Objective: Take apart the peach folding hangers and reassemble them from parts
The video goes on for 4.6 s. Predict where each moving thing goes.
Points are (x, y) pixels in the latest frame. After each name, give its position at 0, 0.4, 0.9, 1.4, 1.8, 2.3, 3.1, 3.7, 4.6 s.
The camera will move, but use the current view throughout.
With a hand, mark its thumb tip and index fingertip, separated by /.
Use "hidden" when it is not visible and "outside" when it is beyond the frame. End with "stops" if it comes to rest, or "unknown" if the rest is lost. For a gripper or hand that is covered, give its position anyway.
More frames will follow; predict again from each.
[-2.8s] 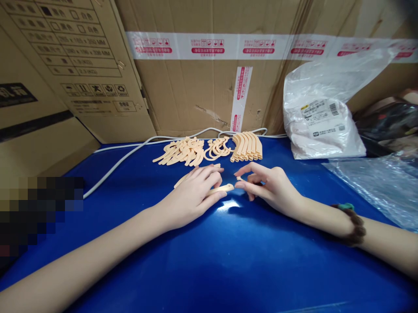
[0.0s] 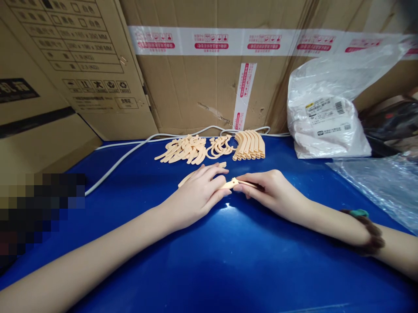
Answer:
peach folding hanger: (221, 185) (221, 186) (222, 187) (222, 188) (222, 189) (222, 191) (227, 194) stops
small peach hanger extension piece: (247, 183) (248, 185) (248, 187) (247, 189) (247, 191) (247, 193) (249, 196) stops
left hand: (229, 191)/(230, 189) (229, 191)/(230, 189) (230, 193)/(230, 193) (230, 194)/(232, 193) (230, 194)/(232, 194) (231, 197)/(233, 196) (232, 200)/(231, 201) stops
right hand: (236, 188)/(236, 195) (240, 190)/(231, 192) (240, 191)/(237, 198) (241, 193)/(238, 191) (241, 194)/(235, 188) (242, 196)/(235, 187) (238, 199)/(250, 199) (237, 201)/(252, 203) (237, 201)/(253, 204)

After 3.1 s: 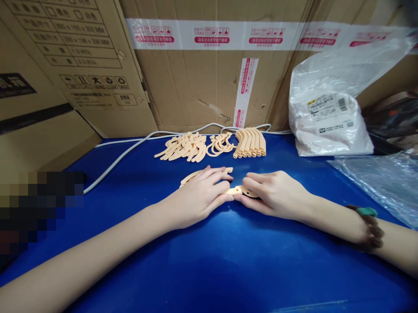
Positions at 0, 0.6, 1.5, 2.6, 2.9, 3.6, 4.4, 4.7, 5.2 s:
peach folding hanger: (227, 191) (227, 192) (226, 193) (227, 194) (215, 209) (215, 208) (213, 210) (213, 209) (211, 198)
small peach hanger extension piece: (250, 193) (251, 194) (251, 195) (251, 198) (257, 214) (251, 208) (228, 201) (219, 202) hidden
left hand: (233, 197)/(232, 199) (233, 199)/(231, 199) (233, 199)/(229, 201) (232, 199)/(229, 201) (221, 185)/(224, 186) (215, 181)/(220, 172) (218, 181)/(219, 175) (219, 178)/(220, 176) (208, 165)/(218, 166)
right hand: (238, 196)/(250, 196) (238, 198)/(253, 200) (238, 198)/(254, 201) (239, 200)/(253, 203) (240, 224)/(257, 215) (239, 227)/(246, 208) (236, 234)/(233, 213) (240, 226)/(229, 217) (244, 214)/(227, 211)

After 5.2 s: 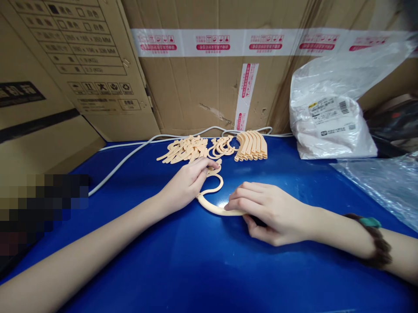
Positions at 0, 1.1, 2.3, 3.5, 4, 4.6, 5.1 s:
peach folding hanger: (213, 202) (221, 200) (232, 195) (184, 181) (183, 174) (182, 174) (179, 174)
left hand: (210, 168)/(219, 169) (207, 178)/(222, 176) (216, 201)/(231, 176) (177, 193)/(179, 172) (178, 184)/(181, 167) (177, 183)/(177, 166) (221, 213)/(231, 190)
right hand: (246, 218)/(228, 214) (243, 188)/(239, 190) (242, 213)/(225, 190) (236, 204)/(230, 186) (236, 204)/(231, 189) stops

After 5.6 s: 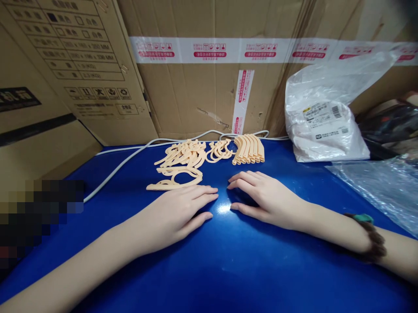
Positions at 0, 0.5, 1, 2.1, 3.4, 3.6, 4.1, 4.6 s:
peach hanger hook: hidden hidden (223, 149) (233, 213) (226, 229) (226, 235) (225, 243) (226, 248)
curved peach hanger arm: hidden hidden hidden (259, 148) (259, 148) (260, 148) (263, 147) (240, 162)
left hand: (211, 215)/(220, 198) (211, 215)/(219, 199) (210, 216)/(218, 199) (221, 236)/(231, 198) (223, 254)/(229, 203) (211, 228)/(230, 208) (204, 221)/(230, 214) (206, 218)/(229, 214)
right hand: (232, 206)/(229, 191) (234, 148)/(237, 150) (224, 148)/(230, 148) (235, 225)/(243, 230) (254, 145)/(260, 145) (256, 142)/(263, 142) (261, 143)/(265, 142) (254, 169)/(249, 161)

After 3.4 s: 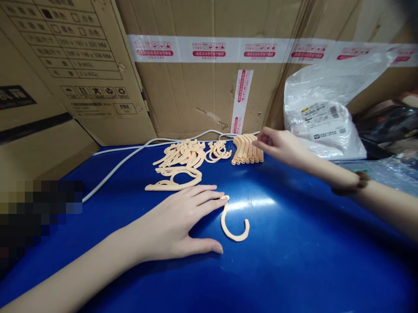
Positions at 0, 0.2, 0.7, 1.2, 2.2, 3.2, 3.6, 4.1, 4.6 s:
peach hanger hook: (226, 230) (226, 235) (225, 243) (226, 249) (227, 250) (246, 153) (240, 166) (240, 165) (244, 164)
curved peach hanger arm: (259, 149) (259, 148) (262, 147) (240, 162) (243, 194) (239, 219) (189, 218) (184, 210) (189, 205)
left hand: (223, 255)/(228, 204) (211, 229)/(230, 209) (204, 221)/(230, 214) (206, 218)/(229, 214) (223, 211)/(222, 210) (224, 185)/(223, 181) (218, 175)/(225, 187) (218, 194)/(204, 222) (216, 197)/(213, 201)
right hand: (253, 145)/(259, 145) (255, 142)/(262, 142) (260, 143)/(264, 141) (254, 169)/(249, 161) (253, 162)/(254, 164) (235, 168)/(238, 174) (234, 176)/(235, 184) (232, 175)/(232, 180) (236, 174)/(239, 171)

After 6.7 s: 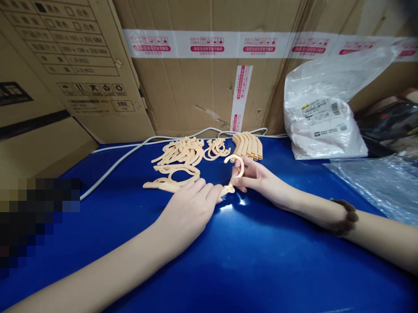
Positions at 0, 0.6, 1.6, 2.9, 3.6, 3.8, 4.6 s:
peach hanger hook: (241, 170) (243, 170) (226, 172) (229, 173) (226, 171) (225, 169) (223, 174)
curved peach hanger arm: (196, 193) (195, 191) (199, 223) (199, 224) (197, 223) (195, 222) (195, 218)
curved peach hanger arm: (259, 145) (259, 145) (259, 145) (260, 145) (271, 131) (270, 146) (249, 191)
left hand: (217, 196)/(216, 193) (220, 197)/(221, 191) (227, 197)/(230, 195) (230, 200)/(231, 201) (230, 197)/(230, 197) (229, 195)/(228, 198) (221, 184)/(228, 196)
right hand: (230, 180)/(236, 171) (230, 183)/(227, 158) (257, 137)/(262, 133) (259, 144)/(263, 138) (272, 134)/(269, 129) (266, 137)/(260, 140) (243, 202)/(233, 196)

